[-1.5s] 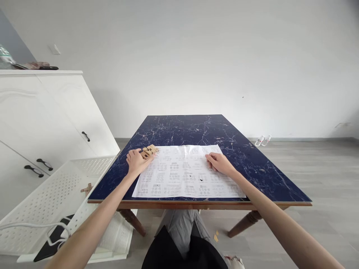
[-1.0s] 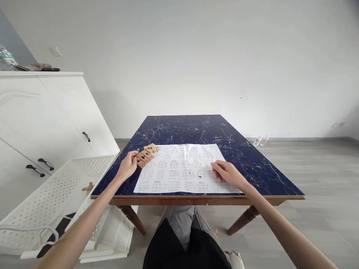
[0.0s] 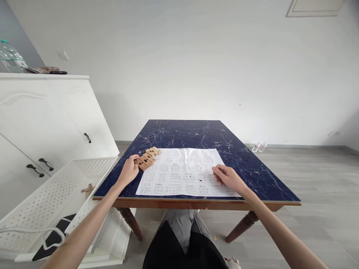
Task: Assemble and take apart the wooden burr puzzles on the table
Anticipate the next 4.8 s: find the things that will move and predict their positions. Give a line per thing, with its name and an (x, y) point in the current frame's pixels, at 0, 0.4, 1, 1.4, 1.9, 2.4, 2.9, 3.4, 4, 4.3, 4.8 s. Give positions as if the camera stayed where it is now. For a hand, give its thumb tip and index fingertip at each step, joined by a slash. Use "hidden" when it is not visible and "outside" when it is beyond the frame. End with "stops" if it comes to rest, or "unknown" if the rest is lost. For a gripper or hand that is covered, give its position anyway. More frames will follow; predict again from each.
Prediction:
light wooden block burr puzzle: (154, 152) (154, 151) (155, 150) (157, 148) (160, 148) (163, 148) (177, 159) (183, 167) stops
left hand: (136, 165)/(139, 156) (157, 154)/(149, 145) (161, 155)/(154, 145) (162, 153)/(157, 143) (165, 153)/(162, 143) (169, 153)/(167, 144) (186, 166)/(181, 154) (190, 176)/(184, 159) (185, 175)/(181, 160) (174, 164)/(174, 159) (172, 159)/(174, 163)
right hand: (212, 168)/(217, 178) (214, 167)/(217, 177) (213, 167)/(216, 177) (214, 167)/(217, 177) (213, 167)/(217, 177) (214, 167)/(217, 177) (214, 166)/(217, 176) (213, 166)/(218, 177) (192, 173)/(190, 168) (190, 173)/(190, 170) (191, 171)/(193, 170)

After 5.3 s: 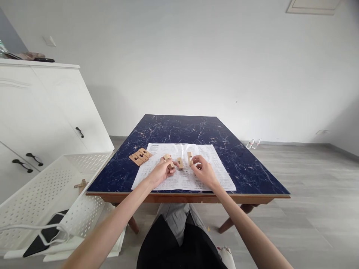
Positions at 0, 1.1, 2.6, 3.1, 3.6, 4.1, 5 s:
light wooden block burr puzzle: (179, 162) (175, 160) (179, 160) (181, 161) (178, 158) (170, 155) (170, 156)
left hand: (174, 157)/(175, 156) (178, 163)/(180, 161) (183, 167)/(187, 162) (184, 168)/(189, 163) (182, 165)/(184, 162) (173, 158)/(175, 159) (172, 158)/(176, 162)
right hand: (191, 163)/(192, 163) (181, 161)/(180, 160) (185, 160)/(185, 160) (188, 161)/(186, 161) (186, 157)/(185, 159) (181, 166)/(183, 167) (188, 160)/(189, 161)

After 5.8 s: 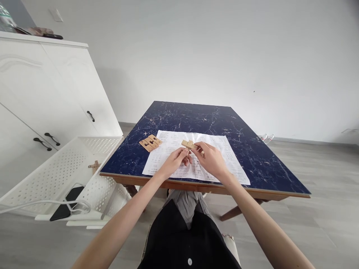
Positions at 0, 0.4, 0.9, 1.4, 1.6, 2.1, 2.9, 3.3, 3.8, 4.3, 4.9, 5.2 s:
light wooden block burr puzzle: (188, 145) (187, 146) (189, 145) (189, 146) (190, 146) (194, 151) (189, 149) (186, 148) (186, 148) (185, 149) (189, 151) (191, 153)
left hand: (190, 150)/(190, 156) (190, 150)/(191, 158) (191, 151)/(192, 157) (191, 150)/(192, 157) (186, 146)/(192, 153) (197, 162)/(196, 147) (195, 157)/(189, 144) (194, 156)/(186, 143) (194, 156)/(186, 144) (194, 156)/(186, 144) (197, 162)/(190, 144) (197, 163)/(192, 145)
right hand: (192, 149)/(193, 148) (194, 150)/(192, 149) (194, 150)/(193, 149) (193, 148)/(193, 148) (195, 145)/(194, 148) (199, 151)/(198, 154) (207, 154)/(205, 153) (207, 152)/(205, 152) (205, 153)/(204, 150) (200, 152)/(201, 153) (196, 149)/(197, 154) (197, 151)/(199, 156)

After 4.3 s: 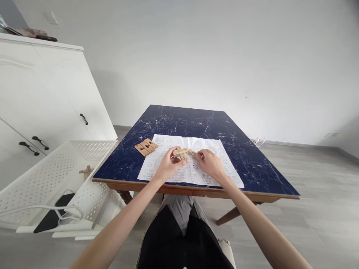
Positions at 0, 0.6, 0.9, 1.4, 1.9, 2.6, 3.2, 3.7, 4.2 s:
light wooden block burr puzzle: (181, 153) (185, 156) (187, 157) (185, 158) (185, 159) (185, 157) (187, 159) stops
left hand: (190, 161)/(182, 149) (193, 166)/(187, 148) (193, 168)/(188, 149) (193, 167)/(188, 150) (193, 169)/(189, 150) (193, 167)/(190, 151) (194, 171)/(191, 150) stops
right hand: (196, 156)/(197, 158) (192, 153)/(193, 159) (193, 155)/(195, 161) (191, 154)/(188, 159) (188, 154)/(183, 162) (192, 154)/(194, 162) (192, 155)/(200, 166) stops

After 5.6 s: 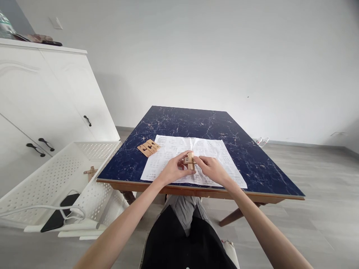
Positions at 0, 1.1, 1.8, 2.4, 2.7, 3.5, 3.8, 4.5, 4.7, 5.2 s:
light wooden block burr puzzle: (190, 161) (191, 161) (204, 156) (205, 157) (206, 157) (206, 157) (213, 149) (235, 143) (236, 143) (238, 143)
flat slotted brown wooden puzzle pieces: (149, 148) (149, 148) (149, 148) (152, 144) (154, 144) (185, 154) (182, 154) stops
left hand: (196, 172)/(193, 152) (197, 173)/(194, 152) (157, 153)/(145, 139) (159, 148)/(151, 138) (160, 147)/(153, 138) (192, 159)/(185, 146) (187, 162)/(178, 143) (180, 164)/(174, 146) stops
right hand: (194, 157)/(204, 168) (195, 157)/(203, 170) (208, 155)/(213, 169) (208, 156)/(212, 169) (209, 155)/(212, 169) (209, 155)/(212, 169) (216, 146)/(218, 159) (238, 143)/(239, 151) (239, 143)/(241, 153) (189, 153)/(190, 153)

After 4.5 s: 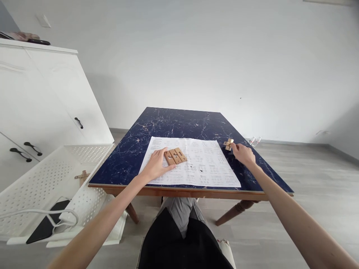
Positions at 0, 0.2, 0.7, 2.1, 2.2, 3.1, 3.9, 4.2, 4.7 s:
left hand: (176, 166)/(169, 148) (176, 166)/(169, 148) (176, 166)/(172, 148) (181, 164)/(178, 167) (181, 163)/(177, 166) (171, 155)/(172, 148) (175, 159)/(176, 150) (175, 158)/(178, 149) (175, 165)/(178, 153)
right hand: (232, 144)/(233, 152) (233, 143)/(235, 153) (184, 154)/(186, 155) (179, 165)/(188, 169) (183, 159)/(189, 162) (174, 157)/(181, 164) (179, 159)/(185, 168) (182, 160)/(189, 170) (181, 164)/(186, 172)

